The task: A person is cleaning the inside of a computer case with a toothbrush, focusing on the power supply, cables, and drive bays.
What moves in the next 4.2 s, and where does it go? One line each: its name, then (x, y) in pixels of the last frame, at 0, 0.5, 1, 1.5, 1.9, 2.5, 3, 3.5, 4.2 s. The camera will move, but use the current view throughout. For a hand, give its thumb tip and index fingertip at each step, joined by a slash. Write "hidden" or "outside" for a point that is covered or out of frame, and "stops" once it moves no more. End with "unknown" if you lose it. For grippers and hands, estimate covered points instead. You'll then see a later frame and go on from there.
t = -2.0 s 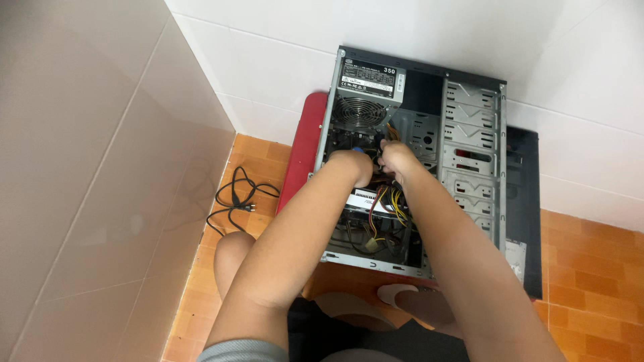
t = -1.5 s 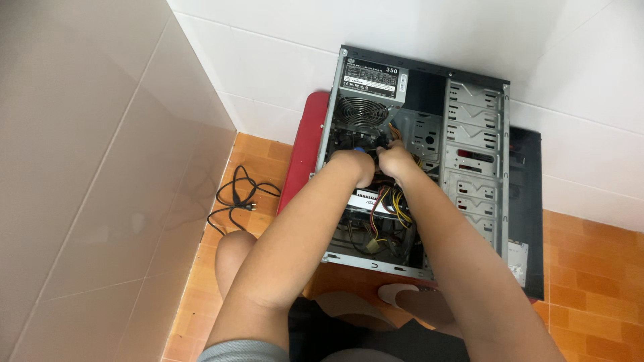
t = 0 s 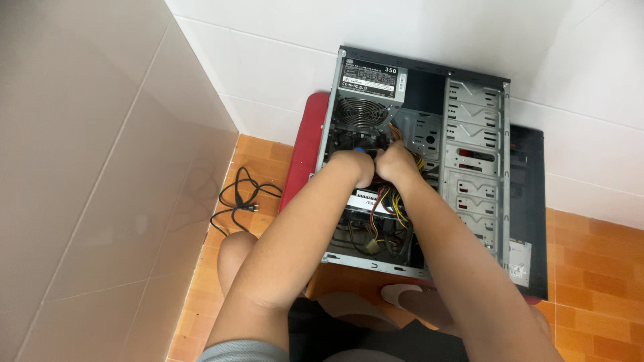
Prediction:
black-handled screwdriver: (381, 144) (381, 143) (383, 144) (407, 161) (431, 179) (476, 212) (495, 218) (502, 225) (534, 229)
left hand: (359, 176)/(358, 175) (359, 174)/(358, 174) (358, 175)/(357, 175) (359, 175)/(358, 176) (361, 175)/(358, 175) (386, 147)/(390, 145) (339, 190)/(350, 179) (341, 211)/(344, 187) (343, 205)/(346, 188)
right hand: (380, 149)/(394, 149) (382, 151)/(391, 148) (387, 155)/(392, 145) (394, 152)/(394, 135) (398, 153)/(399, 141) (470, 216)/(475, 201) (495, 227)/(500, 217) (500, 235)/(511, 226) (536, 241)/(530, 223)

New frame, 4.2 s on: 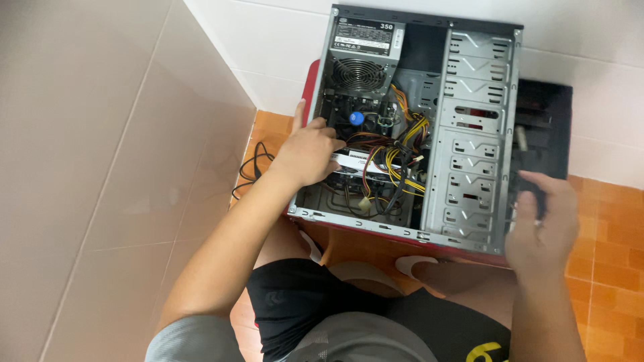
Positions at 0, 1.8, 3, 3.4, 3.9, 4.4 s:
black-handled screwdriver: (527, 183) (485, 176) (485, 176) (485, 176) (485, 176) hidden
green and white toothbrush: hidden (522, 229) (529, 217) (603, 236) (447, 184) (465, 101)
multicolored power cable bundle with white connector: (401, 151) (405, 148) (390, 135) (390, 110) (385, 107) (387, 103)
left hand: (336, 166)/(339, 149) (407, 195)/(416, 150) (370, 140)/(378, 129) (370, 117)/(372, 120) (366, 110)/(364, 110) (369, 111)/(369, 108)
right hand: (527, 194)/(523, 177) outside (535, 251)/(541, 227) (559, 264)/(575, 251) (470, 200)/(462, 193) (481, 123)/(462, 129)

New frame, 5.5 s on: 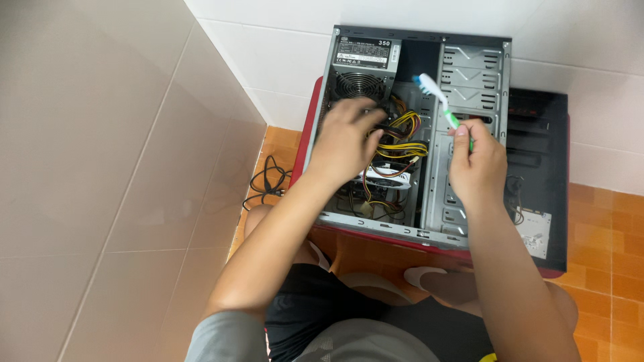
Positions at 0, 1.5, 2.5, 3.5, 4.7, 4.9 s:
green and white toothbrush: (448, 115) (463, 106) (465, 107) (452, 193) (475, 169) (470, 177)
multicolored power cable bundle with white connector: (395, 133) (363, 96) (416, 154) (404, 150) (406, 151) (399, 148)
left hand: (379, 133)/(381, 116) (367, 75)/(361, 67) (418, 160)/(426, 118) (406, 150)/(413, 137) (407, 155)/(410, 146) (403, 149)/(405, 145)
right hand: (464, 128)/(452, 136) (458, 128)/(450, 137) (435, 149)/(450, 151) (472, 199)/(463, 188) (483, 181)/(479, 171) (484, 188)/(474, 180)

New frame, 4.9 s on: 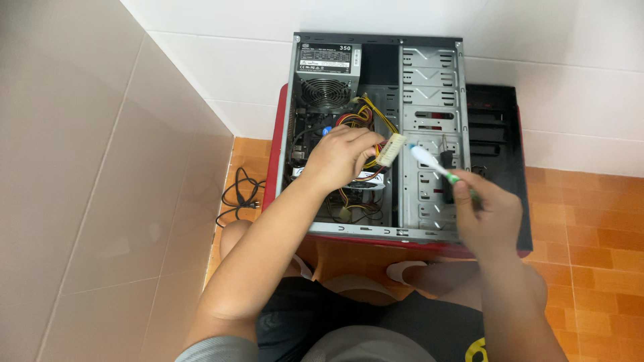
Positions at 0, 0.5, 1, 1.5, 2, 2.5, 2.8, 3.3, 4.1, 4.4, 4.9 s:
green and white toothbrush: (446, 174) (424, 167) (430, 164) (433, 161) (431, 152) (422, 161) (432, 155) (430, 164) (438, 160) (414, 173) (412, 147)
multicolored power cable bundle with white connector: (374, 151) (370, 147) (369, 145) (373, 143) (375, 147) (375, 149) (374, 148) (370, 142) (370, 140) (368, 135) (363, 129)
left hand: (378, 152)/(380, 148) (373, 148)/(376, 147) (376, 148)/(371, 154) (376, 145)/(370, 164) (378, 149)/(368, 171) (379, 152)/(366, 173) (377, 150)/(365, 172) (368, 140)/(359, 168) (367, 139)/(361, 166) (370, 135)/(366, 165) (375, 115)/(380, 122)
right hand: (459, 182)/(448, 176) (436, 179)/(426, 179) (440, 174)/(429, 174) (441, 172)/(437, 170) (440, 163)/(437, 161) (432, 169)/(430, 165) (441, 165)/(437, 164) (439, 173)/(439, 171) (445, 171)/(443, 168) (425, 182)/(422, 179) (425, 151)/(423, 149)

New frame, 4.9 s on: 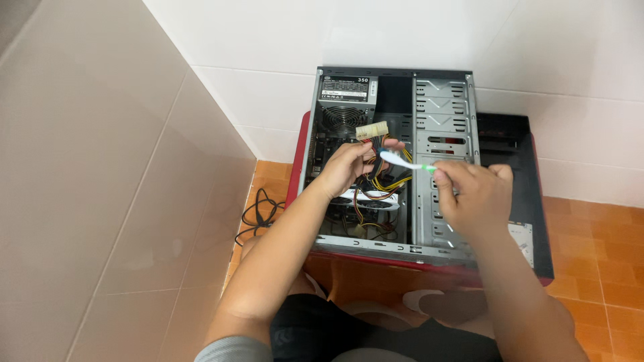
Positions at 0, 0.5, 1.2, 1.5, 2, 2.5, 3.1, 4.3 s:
green and white toothbrush: (423, 167) (417, 169) (406, 179) (405, 177) (407, 179) (423, 173) (436, 188) (388, 212)
multicolored power cable bundle with white connector: (376, 149) (378, 150) (374, 149) (371, 146) (372, 147) (358, 139) (365, 160) (355, 200)
left hand: (387, 136)/(392, 143) (379, 130)/(379, 153) (365, 135)/(394, 135) (362, 133)/(391, 133) (365, 125)/(377, 139) (351, 123)/(369, 130) (359, 180)/(361, 170) (351, 227)/(357, 226)
right hand: (435, 171)/(433, 169) (431, 171)/(427, 170) (424, 178)/(424, 180) (422, 178)/(422, 179) (421, 181)/(423, 181) (435, 181)/(432, 181) (444, 203)/(443, 199) (402, 218)/(393, 210)

